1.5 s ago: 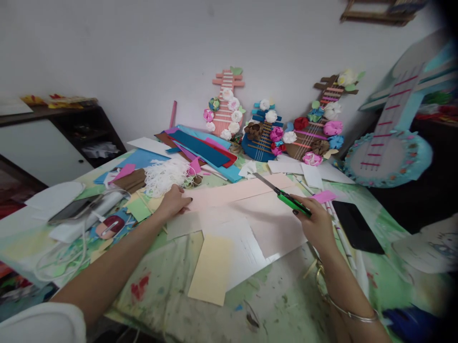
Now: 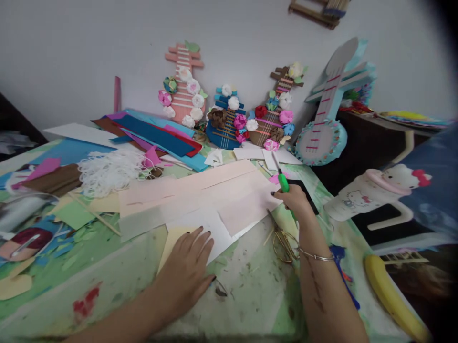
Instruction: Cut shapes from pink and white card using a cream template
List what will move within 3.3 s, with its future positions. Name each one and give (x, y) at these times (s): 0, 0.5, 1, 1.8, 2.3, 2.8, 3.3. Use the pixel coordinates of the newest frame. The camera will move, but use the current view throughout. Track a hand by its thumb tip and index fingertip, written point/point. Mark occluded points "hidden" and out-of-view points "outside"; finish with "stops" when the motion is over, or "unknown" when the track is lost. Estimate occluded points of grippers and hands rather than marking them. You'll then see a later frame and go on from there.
green utility knife: (283, 181) (270, 208) (309, 203) (328, 214) (326, 217) (324, 214) (332, 220)
small pale pink card piece: (142, 194) (142, 194) (142, 194) (155, 189) (157, 175) (188, 158) (196, 164)
gold scissors: (283, 245) (283, 245) (302, 242) (312, 243) (311, 245) (312, 245) (315, 248)
left hand: (193, 268)/(195, 243) (182, 252)/(191, 239) (172, 265)/(188, 246) (147, 177)/(146, 171) (150, 167)/(150, 165) (181, 140)/(180, 136) (236, 204)/(236, 204)
right hand: (256, 193)/(262, 195) (251, 215)/(254, 211) (286, 217)/(292, 223) (306, 224)/(319, 237) (307, 224)/(314, 238) (306, 224)/(318, 233) (306, 225)/(318, 228)

